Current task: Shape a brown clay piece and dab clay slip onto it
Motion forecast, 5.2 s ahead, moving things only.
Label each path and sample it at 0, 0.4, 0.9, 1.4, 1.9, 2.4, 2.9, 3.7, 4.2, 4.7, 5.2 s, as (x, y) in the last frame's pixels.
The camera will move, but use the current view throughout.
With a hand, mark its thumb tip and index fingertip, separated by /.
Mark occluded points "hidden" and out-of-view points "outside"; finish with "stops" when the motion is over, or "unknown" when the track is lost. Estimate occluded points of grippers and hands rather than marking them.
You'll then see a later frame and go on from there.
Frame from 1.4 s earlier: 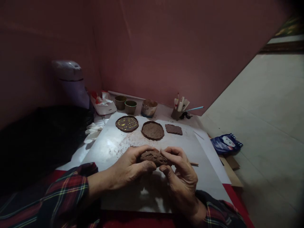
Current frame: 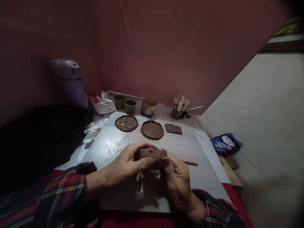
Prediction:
left hand: (158, 159)/(160, 155) (151, 148)/(154, 151) (154, 150)/(156, 150) (154, 150)/(155, 151) (153, 151)/(155, 153) (153, 151)/(155, 150) (152, 147)/(156, 144) (152, 149)/(155, 147) (155, 150)/(155, 146) (152, 149)/(152, 146) (154, 154)/(153, 147)
right hand: (163, 160)/(157, 169) (164, 166)/(158, 172) (158, 161)/(154, 168) (160, 160)/(160, 172) (164, 159)/(160, 172) (157, 161)/(155, 171) (160, 162)/(157, 171) (158, 163)/(156, 171) (156, 164)/(154, 173) (156, 164)/(156, 174) (154, 167)/(148, 170)

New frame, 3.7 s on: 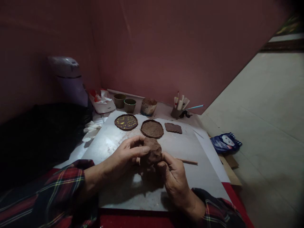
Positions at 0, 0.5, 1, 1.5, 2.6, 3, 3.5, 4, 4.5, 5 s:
right hand: (157, 161)/(155, 170) (155, 162)/(154, 172) (155, 163)/(155, 173) (153, 165)/(147, 169) (153, 165)/(149, 171) (154, 164)/(150, 172) (150, 167)/(145, 170) (151, 168)/(146, 174) (148, 168)/(143, 169) (148, 170)/(144, 174)

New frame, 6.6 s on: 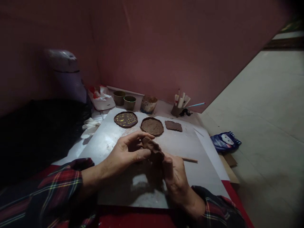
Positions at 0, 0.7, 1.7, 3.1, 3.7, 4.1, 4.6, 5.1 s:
brown clay piece: (153, 149) (155, 154) (157, 154) (155, 157) (152, 158) (150, 157) stops
left hand: (152, 153)/(153, 138) (154, 157)/(157, 140) (154, 159)/(158, 142) (155, 164)/(162, 147) (159, 175)/(166, 147) (157, 170)/(161, 146) (157, 167)/(161, 145) (156, 167)/(161, 147)
right hand: (164, 159)/(152, 168) (161, 149)/(155, 162) (164, 150)/(159, 149) (163, 157)/(162, 147) (157, 160)/(161, 149) (155, 162)/(159, 150) (155, 161)/(157, 150) (154, 159)/(155, 151)

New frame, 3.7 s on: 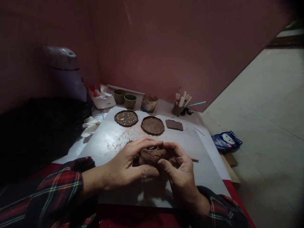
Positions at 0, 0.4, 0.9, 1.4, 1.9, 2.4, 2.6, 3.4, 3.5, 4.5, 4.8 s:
left hand: (160, 174)/(167, 145) (158, 169)/(162, 145) (158, 166)/(162, 144) (157, 166)/(161, 145) (158, 164)/(161, 147) (158, 164)/(162, 148) (158, 165)/(162, 149) (158, 164)/(161, 150) (158, 164)/(161, 150) (158, 165)/(161, 154) (158, 164)/(160, 154)
right hand: (158, 159)/(162, 148) (155, 161)/(159, 149) (155, 159)/(158, 149) (155, 158)/(156, 150) (154, 159)/(155, 150) (154, 159)/(155, 150) (154, 159)/(155, 150) (154, 158)/(155, 150) stops

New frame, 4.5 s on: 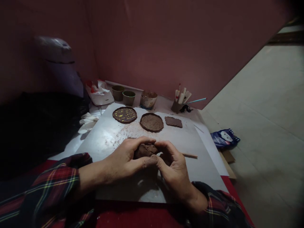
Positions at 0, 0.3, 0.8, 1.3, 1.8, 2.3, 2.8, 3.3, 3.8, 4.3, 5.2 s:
brown clay piece: (146, 150) (146, 150) (146, 151) (146, 151) (146, 150) (146, 151) (146, 151) (149, 149) (152, 147) (149, 147) (151, 151)
left hand: (156, 161)/(159, 150) (157, 160)/(159, 150) (156, 160)/(159, 147) (156, 159)/(159, 148) (156, 159)/(160, 147) (156, 159)/(160, 147) (156, 160)/(159, 147) (157, 157)/(158, 143) (152, 149)/(156, 146) stops
right hand: (152, 156)/(151, 148) (152, 155)/(151, 148) (152, 155)/(152, 147) (152, 155)/(151, 148) (152, 156)/(151, 148) (152, 155)/(151, 148) (152, 156)/(151, 148) (153, 154)/(155, 146) (155, 152)/(155, 144) (156, 151)/(154, 147) (158, 152)/(155, 150)

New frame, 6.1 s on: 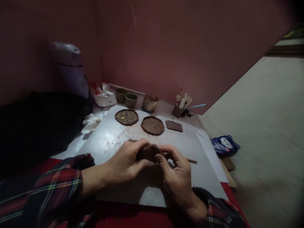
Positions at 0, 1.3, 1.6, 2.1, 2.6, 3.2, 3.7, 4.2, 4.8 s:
brown clay piece: (150, 153) (154, 155) (157, 157) (156, 159) (153, 156) (153, 151) (153, 153) (151, 145) (130, 123)
thin wooden-handled brush: (192, 161) (192, 161) (192, 161) (192, 161) (192, 161) (192, 161) (192, 161) (192, 161) (157, 153)
left hand: (153, 160)/(150, 158) (153, 164)/(159, 145) (153, 168)/(161, 146) (148, 172)/(163, 150) (157, 167)/(158, 152) (157, 158)/(157, 149) (156, 157)/(155, 160) (152, 144)/(157, 144) (133, 120)/(133, 119)
right hand: (157, 155)/(156, 152) (155, 159)/(158, 148) (153, 161)/(154, 156) (153, 163)/(155, 158) (160, 152)/(161, 149) (157, 154)/(158, 150) (157, 156)/(156, 152) (157, 150)/(155, 140) (169, 155)/(165, 158)

